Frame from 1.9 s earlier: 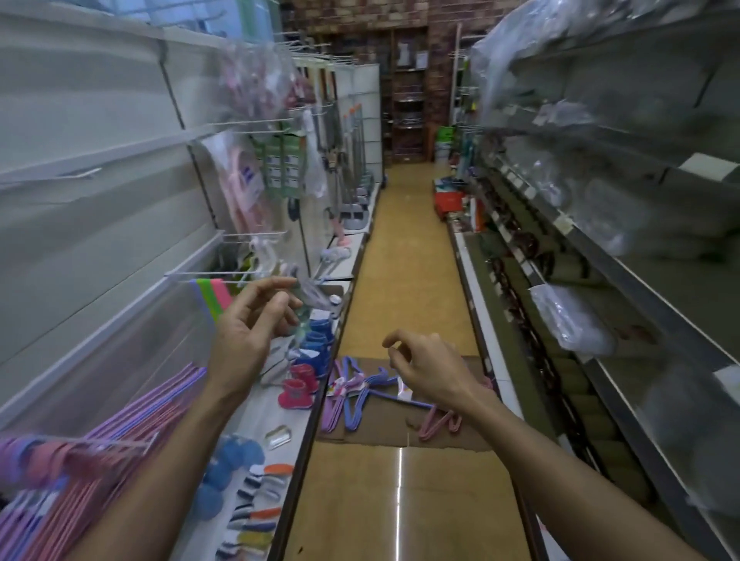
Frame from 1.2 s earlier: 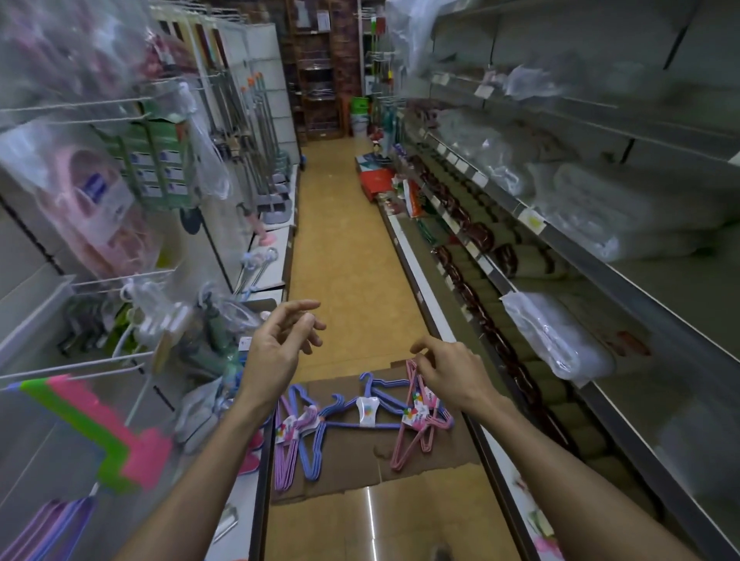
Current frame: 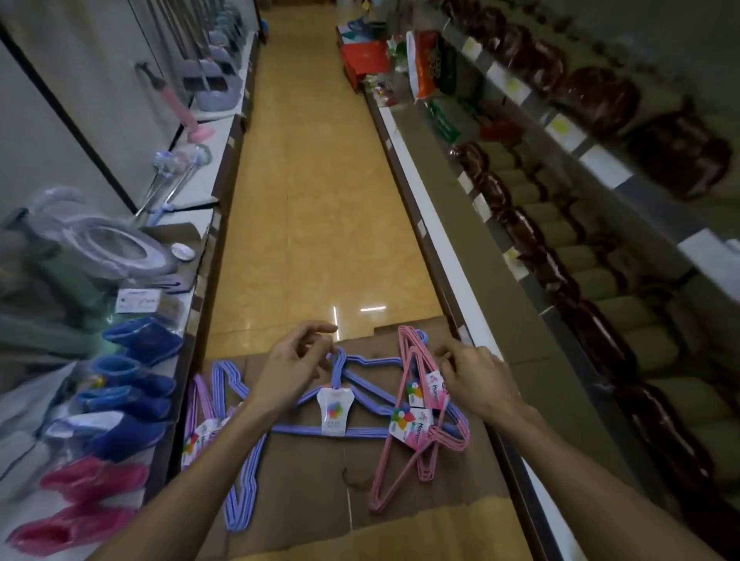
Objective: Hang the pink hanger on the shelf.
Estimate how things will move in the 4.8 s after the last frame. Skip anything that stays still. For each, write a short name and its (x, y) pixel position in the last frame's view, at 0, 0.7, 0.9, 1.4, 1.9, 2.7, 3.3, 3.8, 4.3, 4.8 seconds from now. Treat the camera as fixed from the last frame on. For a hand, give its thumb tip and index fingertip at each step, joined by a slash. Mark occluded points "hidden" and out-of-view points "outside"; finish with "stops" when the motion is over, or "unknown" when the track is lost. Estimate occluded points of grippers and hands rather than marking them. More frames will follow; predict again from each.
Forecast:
pink hanger bundle: (410, 427) (410, 427) (410, 427) (411, 422) (411, 423) (399, 451) (365, 433) (332, 414) (340, 408) (342, 409)
left hand: (324, 339)/(335, 331) (372, 409)/(377, 405) (380, 426)/(382, 421) (391, 438)/(391, 428) (387, 428)/(391, 422) (372, 442)/(372, 432) (345, 441)/(347, 456) (324, 434)/(323, 449) (330, 428)/(335, 436) (332, 428)/(337, 430)
right hand: (439, 357)/(436, 356) (439, 407)/(441, 404) (448, 413)/(448, 410) (446, 425)/(455, 420) (442, 403)/(441, 402) (373, 411)/(369, 406) (368, 386)/(370, 374) (436, 397)/(442, 403) (434, 419)/(436, 419) (436, 405)/(437, 405)

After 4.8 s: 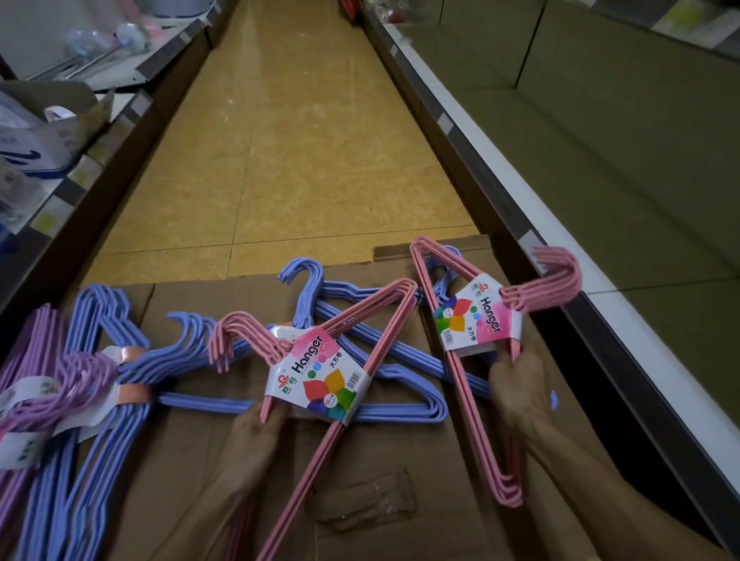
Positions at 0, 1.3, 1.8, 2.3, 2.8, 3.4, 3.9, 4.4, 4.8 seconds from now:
pink hanger bundle: (317, 376) (322, 397) (328, 400) (342, 418) (308, 422) (312, 402) (318, 404) (319, 395) (316, 366)
pink hanger bundle: (476, 316) (479, 288) (443, 295) (421, 381) (340, 411) (326, 405) (330, 408) (327, 402) (325, 374)
left hand: (286, 396)/(296, 400) (283, 415)/(307, 421) (303, 418)/(309, 411) (247, 474)/(272, 462) (290, 425)/(302, 400) (274, 449)/(278, 424) (271, 440)/(275, 427) (273, 431)/(281, 433) (252, 394)/(244, 405)
right hand: (503, 352)/(501, 356) (512, 308)/(514, 321) (479, 307)/(473, 317) (454, 355)/(451, 364) (365, 360)/(374, 365) (333, 354)/(335, 346) (349, 366)/(349, 357) (365, 350)/(358, 350) (383, 316)/(374, 315)

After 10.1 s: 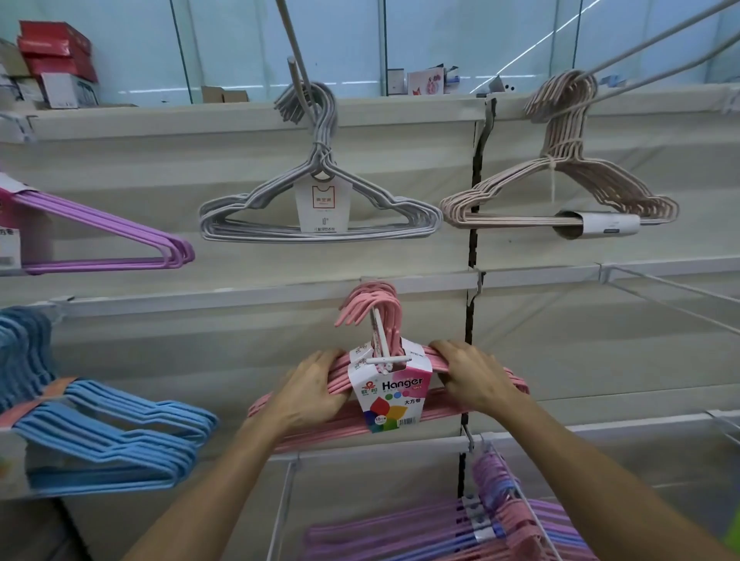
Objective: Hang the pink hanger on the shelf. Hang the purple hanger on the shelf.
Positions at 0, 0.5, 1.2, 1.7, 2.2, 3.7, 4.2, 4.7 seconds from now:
pink hanger bundle: (391, 379) (383, 387) (383, 392) (383, 392) hidden hidden hidden hidden
pink hanger bundle: (391, 390) (383, 396) (385, 407) (385, 407) hidden hidden hidden hidden
left hand: (353, 390)/(348, 358) (344, 396)/(335, 347) (435, 451)/(436, 434) outside unknown
right hand: (444, 373)/(429, 345) (441, 391)/(427, 347) (560, 451)/(549, 427) outside unknown

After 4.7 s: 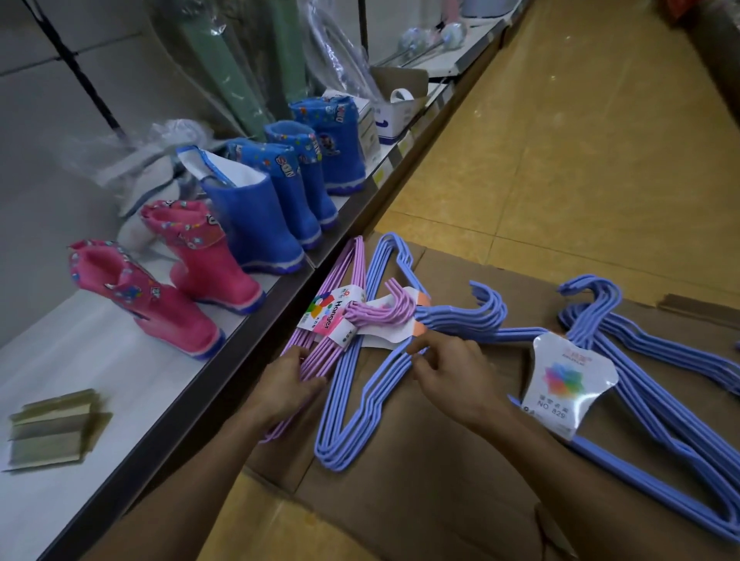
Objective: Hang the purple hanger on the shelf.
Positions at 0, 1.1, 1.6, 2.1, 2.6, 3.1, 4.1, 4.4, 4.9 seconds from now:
purple hanger bundle: (331, 316) (359, 283) (394, 264) (461, 201) (479, 241) hidden hidden hidden hidden
left hand: (326, 376)/(311, 350) (343, 351)/(334, 353) (389, 356)/(381, 325) (299, 219)/(336, 232) unknown
right hand: (416, 355)/(410, 348) (366, 278)/(382, 285) (395, 237)/(416, 250) (520, 136)/(485, 165) unknown

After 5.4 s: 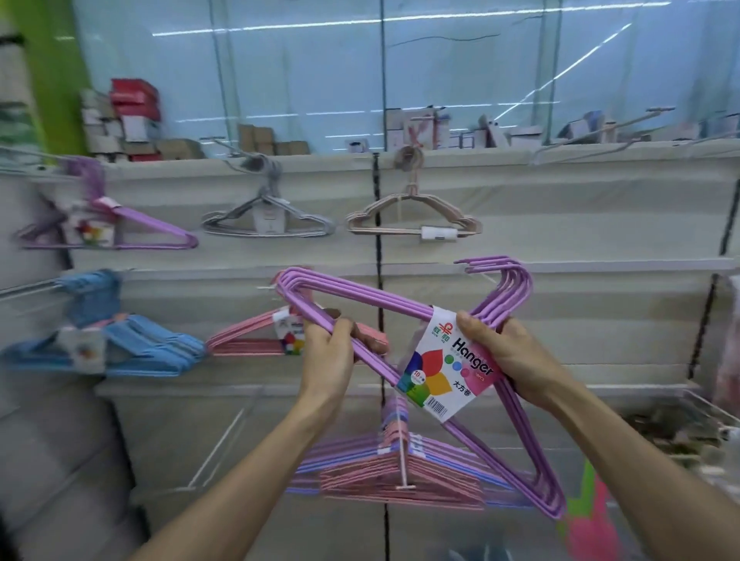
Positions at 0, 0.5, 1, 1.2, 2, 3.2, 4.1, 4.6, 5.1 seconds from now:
purple hanger bundle: (449, 364) (309, 356) (144, 321) (89, 300) (59, 229) (66, 213) (78, 226) (27, 224) (7, 225)
left hand: (348, 323)/(359, 330) (201, 321)/(206, 341) (20, 293)/(45, 311) outside outside (26, 231)/(38, 229) (39, 245)/(53, 245) (14, 247)/(30, 262) outside/(8, 243)
right hand: (457, 319)/(448, 332) (312, 310)/(316, 318) (142, 275)/(162, 289) (82, 254)/(102, 268) (32, 196)/(58, 201) (22, 190)/(42, 188) (37, 203)/(82, 204) (29, 202)/(64, 192) (51, 215)/(82, 216)

